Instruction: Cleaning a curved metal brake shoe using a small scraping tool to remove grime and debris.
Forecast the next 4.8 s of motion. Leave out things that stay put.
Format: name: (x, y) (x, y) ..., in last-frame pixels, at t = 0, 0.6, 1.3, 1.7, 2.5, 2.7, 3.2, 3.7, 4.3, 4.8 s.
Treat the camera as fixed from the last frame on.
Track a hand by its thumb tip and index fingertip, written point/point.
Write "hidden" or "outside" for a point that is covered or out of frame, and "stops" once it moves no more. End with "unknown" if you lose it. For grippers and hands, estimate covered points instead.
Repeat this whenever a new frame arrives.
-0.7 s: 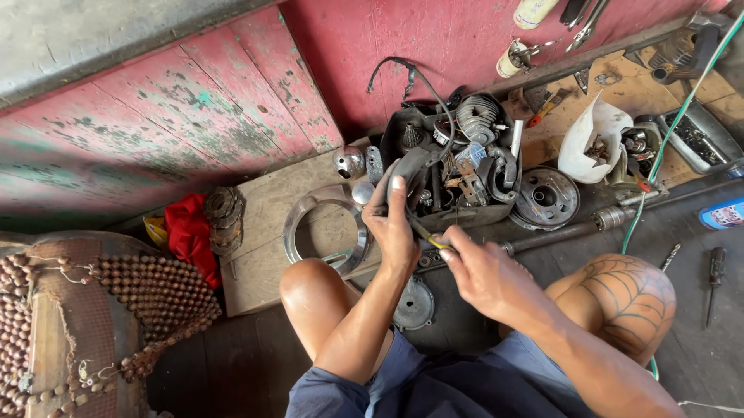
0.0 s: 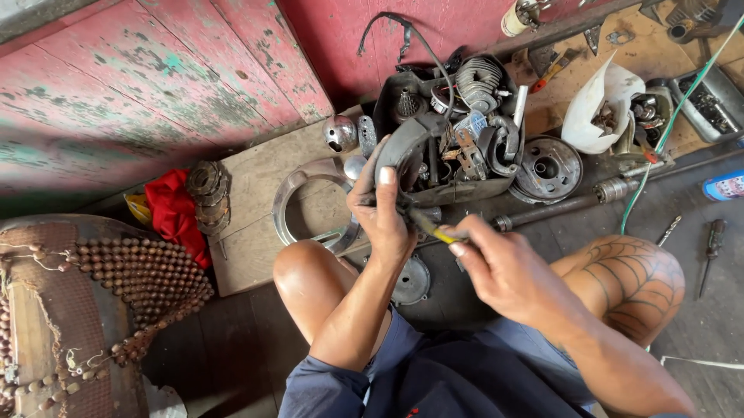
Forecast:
curved metal brake shoe: (398, 151) (402, 155) (380, 165) (464, 209) (474, 226) (471, 226) (432, 204) (377, 208) (376, 217) (384, 203)
yellow-handled wire brush: (443, 236) (447, 231) (458, 250) (525, 188) (557, 195) (534, 214) (519, 214) (439, 244) (430, 227) (429, 218)
left hand: (386, 170)/(381, 144) (390, 177)/(393, 143) (356, 160)/(384, 142) (442, 184)/(490, 188) (488, 220)/(482, 222) (485, 221)/(485, 212) (404, 194)/(449, 173) (349, 220)/(395, 194) (388, 221)/(410, 195) (385, 191)/(420, 189)
right hand: (458, 249)/(450, 244) (462, 249)/(453, 234) (481, 254)/(473, 244) (496, 226)/(515, 167) (564, 217)/(560, 188) (543, 226)/(542, 224) (528, 245)/(532, 209) (469, 275)/(459, 255) (452, 252)/(448, 249) (448, 240)/(448, 249)

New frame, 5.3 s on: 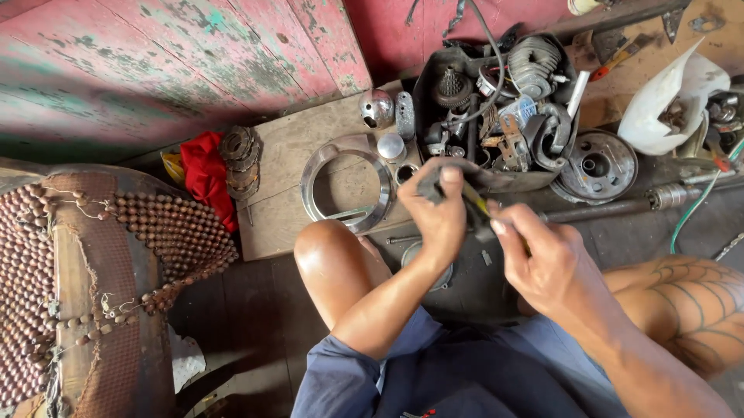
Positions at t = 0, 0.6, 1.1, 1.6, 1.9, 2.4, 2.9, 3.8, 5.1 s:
curved metal brake shoe: (434, 188) (417, 171) (435, 191) (409, 189) (418, 187) (420, 185) (427, 183) (419, 191) (432, 189)
yellow-handled wire brush: (480, 204) (482, 214) (474, 207) (475, 220) (469, 209) (474, 217) (474, 210) (472, 210) (485, 214)
left hand: (439, 150)/(469, 169) (422, 143)/(462, 161) (453, 216)/(465, 169) (390, 208)/(438, 174) (406, 192)/(448, 171) (400, 187)/(445, 167) (409, 194)/(452, 167) (418, 182)/(454, 169) (376, 188)/(443, 170)
right hand: (501, 230)/(494, 226) (506, 238)/(498, 232) (496, 238)/(492, 241) (498, 241)/(498, 252) (493, 239)/(489, 244) (496, 238)/(490, 242) (495, 233)/(488, 234) (496, 239)/(493, 242) (496, 223)/(502, 219)

